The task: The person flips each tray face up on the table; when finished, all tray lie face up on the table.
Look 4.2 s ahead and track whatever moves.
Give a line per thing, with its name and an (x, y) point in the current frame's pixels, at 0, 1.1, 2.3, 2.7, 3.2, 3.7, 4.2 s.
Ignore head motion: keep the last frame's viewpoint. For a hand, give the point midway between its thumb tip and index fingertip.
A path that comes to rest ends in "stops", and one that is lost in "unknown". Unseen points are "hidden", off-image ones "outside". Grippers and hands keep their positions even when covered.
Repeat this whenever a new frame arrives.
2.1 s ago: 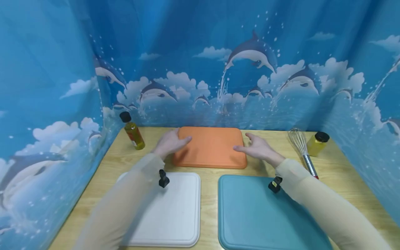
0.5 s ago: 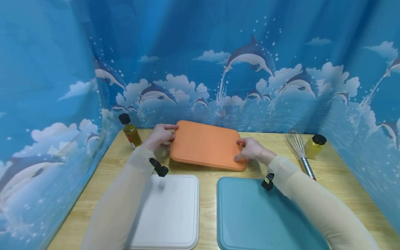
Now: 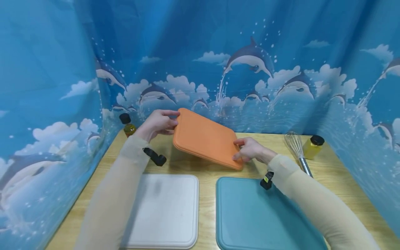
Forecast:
orange tray: (208, 140) (206, 129) (217, 126) (220, 127) (223, 128) (224, 127) (219, 132)
left hand: (179, 118) (193, 92) (215, 85) (200, 105) (188, 136) (191, 138) (185, 138)
right hand: (232, 150) (219, 131) (218, 97) (234, 102) (247, 107) (253, 110) (254, 125)

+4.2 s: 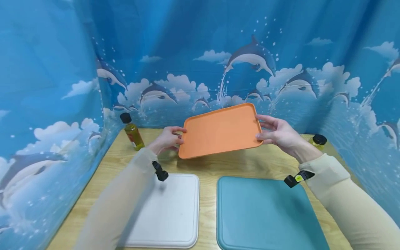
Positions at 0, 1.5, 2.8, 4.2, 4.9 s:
orange tray: (220, 131) (233, 176) stops
white tray: (156, 210) (156, 210) (150, 207) (146, 193) (156, 184)
left hand: (186, 137) (173, 147) (125, 177) (118, 141) (136, 124)
right hand: (255, 125) (231, 151) (187, 199) (182, 189) (182, 172)

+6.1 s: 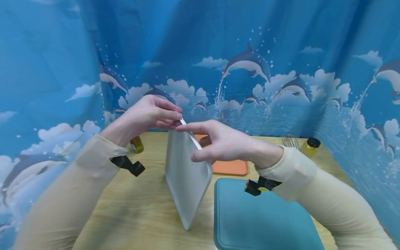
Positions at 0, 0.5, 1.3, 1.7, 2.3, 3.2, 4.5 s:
white tray: (186, 174) (182, 165) (185, 149) (184, 150) (179, 159) (160, 191) (153, 193)
left hand: (182, 114) (179, 112) (153, 152) (155, 159) (142, 161) (120, 178) (127, 178)
right hand: (182, 143) (193, 137) (214, 127) (217, 130) (218, 146) (197, 201) (204, 204)

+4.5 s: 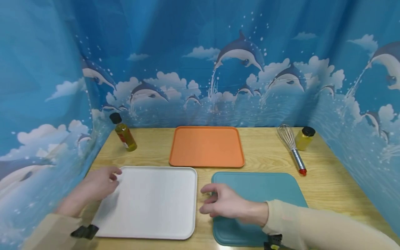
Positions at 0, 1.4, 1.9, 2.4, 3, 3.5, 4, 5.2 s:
teal tray: (261, 197) (261, 197) (261, 208) (261, 206) (252, 194) (249, 187) (249, 185) (261, 175)
left hand: (120, 179) (223, 185) (222, 185) (219, 175) (217, 158) (220, 143) (229, 135) (243, 121)
right hand: (200, 201) (283, 189) (284, 194) (285, 192) (279, 187) (273, 182) (270, 179) (243, 160)

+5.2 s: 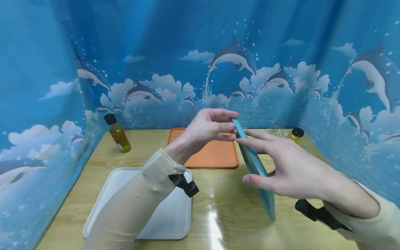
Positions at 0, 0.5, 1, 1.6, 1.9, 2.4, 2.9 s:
teal tray: (256, 168) (266, 170) (276, 162) (294, 161) (297, 151) (288, 156) (253, 181)
left hand: (238, 121) (245, 119) (235, 133) (242, 172) (244, 166) (224, 157) (202, 164)
right hand: (238, 158) (252, 147) (276, 138) (311, 132) (324, 123) (326, 131) (292, 171)

